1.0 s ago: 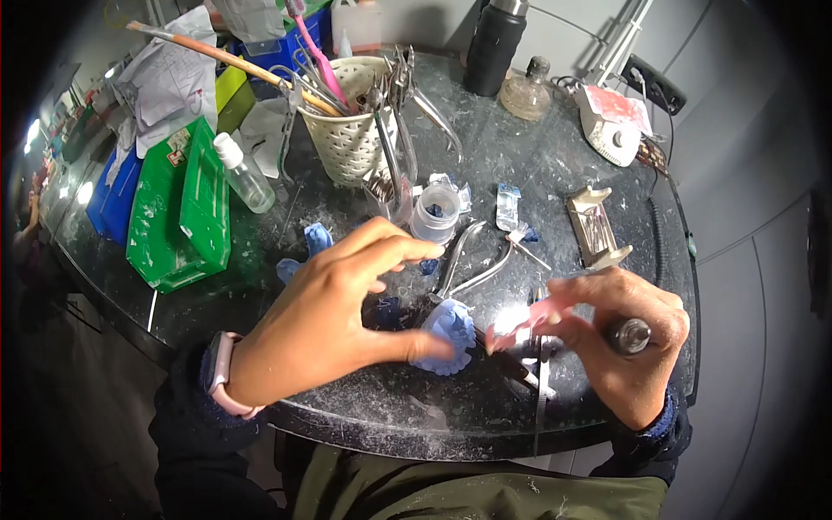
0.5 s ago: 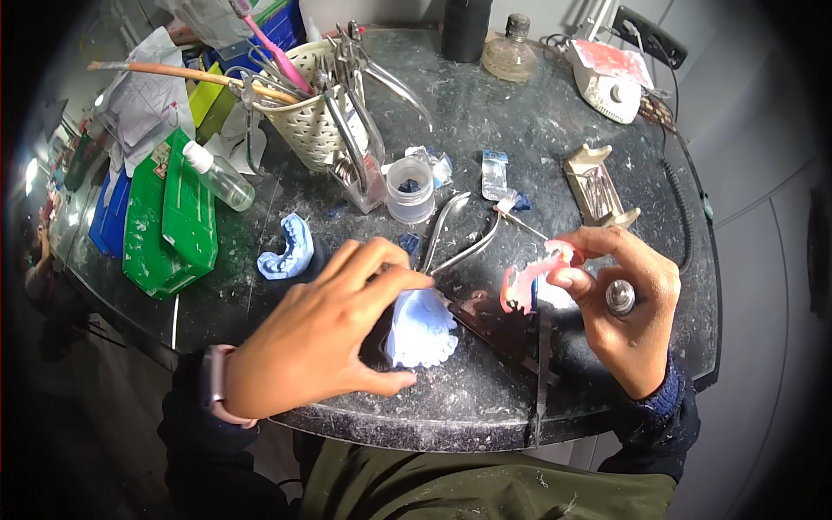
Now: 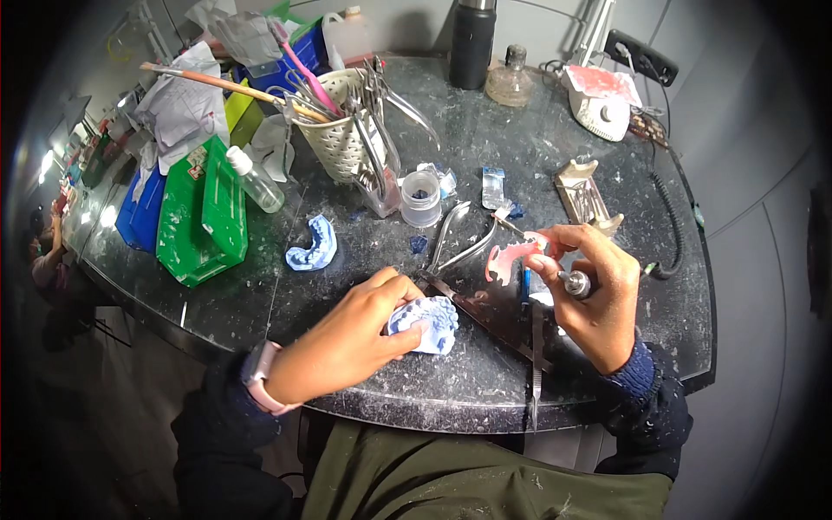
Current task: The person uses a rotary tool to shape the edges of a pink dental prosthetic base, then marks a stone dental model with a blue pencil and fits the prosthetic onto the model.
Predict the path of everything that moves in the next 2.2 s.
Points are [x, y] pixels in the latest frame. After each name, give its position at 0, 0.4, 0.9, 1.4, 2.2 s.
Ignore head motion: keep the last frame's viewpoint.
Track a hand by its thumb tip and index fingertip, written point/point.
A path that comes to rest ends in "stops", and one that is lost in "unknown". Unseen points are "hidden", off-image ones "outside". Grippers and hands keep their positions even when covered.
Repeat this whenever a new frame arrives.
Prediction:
light blue stone dental model: [424, 325] [476, 313] [509, 312] [509, 316] [522, 318]
pink dental prosthetic base: [514, 256] [555, 340] [512, 323] [510, 336] [529, 339]
corded rotary tool handpiece: [578, 281] [615, 356] [593, 348] [580, 357] [613, 327]
left hand: [427, 322]/[423, 299] [485, 326]/[481, 264] [493, 375]/[503, 270] [455, 350]/[496, 281] [486, 384]/[485, 287]
right hand: [537, 258]/[550, 237] [545, 336]/[581, 289] [519, 342]/[549, 281] [511, 337]/[538, 284] [545, 384]/[533, 271]

